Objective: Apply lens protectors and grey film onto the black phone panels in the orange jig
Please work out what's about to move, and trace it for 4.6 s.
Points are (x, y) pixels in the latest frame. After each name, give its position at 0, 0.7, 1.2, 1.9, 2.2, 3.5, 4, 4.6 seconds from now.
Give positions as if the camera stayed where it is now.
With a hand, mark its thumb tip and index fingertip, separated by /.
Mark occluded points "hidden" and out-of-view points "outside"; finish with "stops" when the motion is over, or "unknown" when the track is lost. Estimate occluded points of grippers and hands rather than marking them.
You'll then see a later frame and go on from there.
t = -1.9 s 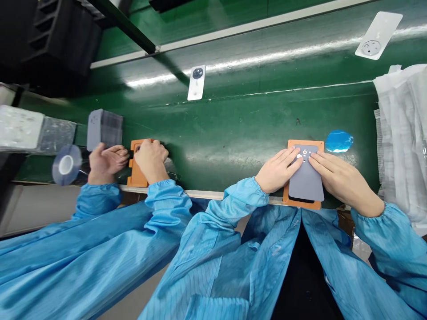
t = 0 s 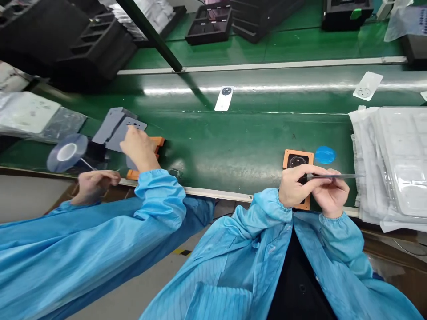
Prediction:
white phone back cover with grey inner side: (332, 176) (346, 182) (350, 179) (292, 177) (313, 131) (353, 87) stops
white phone back cover with grey inner side: (224, 99) (224, 99) (224, 99) (224, 99) (224, 99) hidden (255, 162) (270, 156)
left hand: (329, 181)/(325, 174) (318, 181)/(315, 179) (316, 185)/(313, 180) (303, 186)/(303, 185) (290, 164)/(284, 162) unknown
right hand: (333, 177)/(323, 163) (323, 184)/(331, 182) (317, 185)/(325, 184) (309, 186)/(309, 185) (311, 152)/(316, 160) outside (322, 175)/(310, 168) (300, 173)/(292, 168)

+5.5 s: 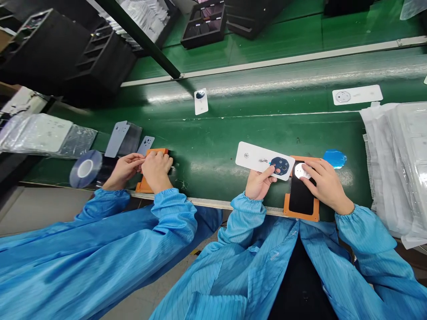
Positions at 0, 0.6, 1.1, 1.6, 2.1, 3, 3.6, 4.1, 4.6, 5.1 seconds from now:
white phone back cover with grey inner side: (265, 161) (261, 164) (284, 169) (290, 176) (291, 177) (301, 175) (302, 174) (300, 175) (276, 160) (303, 186)
left hand: (276, 167)/(271, 162) (275, 165)/(271, 164) (293, 172)/(294, 168) (295, 181)/(299, 170) (295, 183)/(300, 171) (306, 186)/(311, 169) (302, 187)/(308, 169) (303, 184)/(307, 168) (277, 166)/(282, 156) (294, 187)/(307, 179)
right hand: (303, 178)/(300, 168) (307, 182)/(302, 174) (303, 174)/(302, 172) (305, 174)/(302, 174) (308, 175)/(305, 174) (311, 172)/(307, 171) (312, 171)/(308, 170) (312, 170)/(308, 172) (353, 166)/(353, 170) (320, 189)/(308, 182)

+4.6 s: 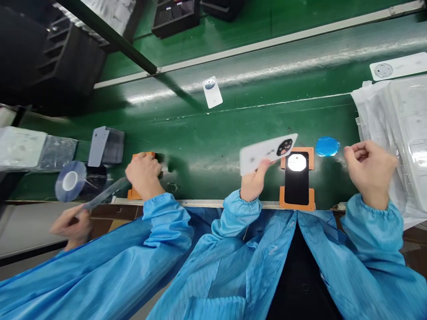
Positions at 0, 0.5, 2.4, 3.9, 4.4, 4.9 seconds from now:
white phone back cover with grey inner side: (268, 154) (298, 177) (332, 176) (329, 66) stops
white phone back cover with grey inner side: (212, 92) (212, 92) (212, 92) (237, 78) (252, 72) (268, 65)
left hand: (267, 161)/(272, 150) (288, 180)/(300, 170) (298, 174)/(295, 156) (265, 77)/(250, 69) unknown
right hand: (346, 153)/(346, 156) (313, 179)/(301, 173) (335, 181)/(332, 175) (329, 214)/(319, 197) outside unknown

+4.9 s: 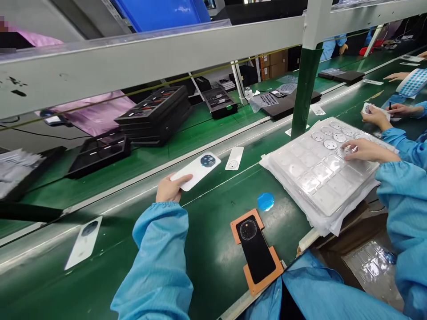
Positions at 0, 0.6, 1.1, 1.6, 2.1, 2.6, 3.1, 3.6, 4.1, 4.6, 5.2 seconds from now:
white phone back cover with grey inner side: (195, 170) (206, 235) (205, 248) (200, 249) (194, 253) (195, 257) (211, 245) (228, 244) (230, 242) (222, 237) (224, 231)
round camera lens protector: hidden (281, 214) (248, 222) (249, 228) (247, 229) (247, 230) (239, 237) stops
left hand: (195, 176)/(186, 174) (186, 237)/(190, 228) (203, 250)/(198, 243) (206, 250)/(198, 239) (201, 252)/(195, 243) (200, 252)/(201, 249) (217, 241)/(225, 237) (231, 246)/(237, 230) (236, 244)/(237, 230) (226, 239)/(232, 227) (220, 235)/(226, 226)

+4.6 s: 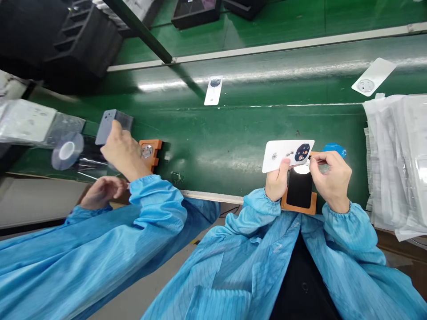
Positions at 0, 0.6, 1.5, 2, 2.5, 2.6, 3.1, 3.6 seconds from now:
white phone back cover with grey inner side: (288, 155) (285, 150) (304, 180) (302, 182) (301, 181) (301, 180) (302, 180) (340, 181)
left hand: (291, 159)/(296, 153) (283, 152)/(286, 148) (293, 178)/(303, 172) (292, 177)/(297, 170) (290, 188)/(297, 176) (290, 187)/(296, 175) (288, 187)/(296, 175) (315, 186)/(310, 174)
right hand: (313, 160)/(311, 162) (329, 156)/(329, 159) (321, 180)/(308, 173) (310, 181)/(303, 166) (312, 186)/(303, 169) (313, 188)/(303, 170) (314, 199)/(304, 178) (343, 183)/(333, 173)

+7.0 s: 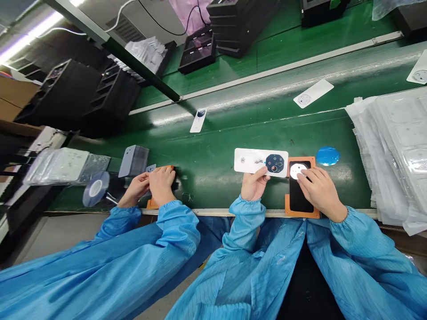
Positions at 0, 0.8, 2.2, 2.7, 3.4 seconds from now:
white phone back cover with grey inner side: (261, 163) (262, 165) (304, 174) (275, 157) (302, 183)
left hand: (268, 167)/(259, 151) (275, 164)/(270, 164) (305, 186)/(303, 161) (270, 161)/(276, 154) (292, 187)/(304, 178)
right hand: (302, 180)/(297, 178) (301, 182)/(297, 182) (306, 166)/(303, 168) (329, 158)/(329, 161) (318, 186)/(305, 179)

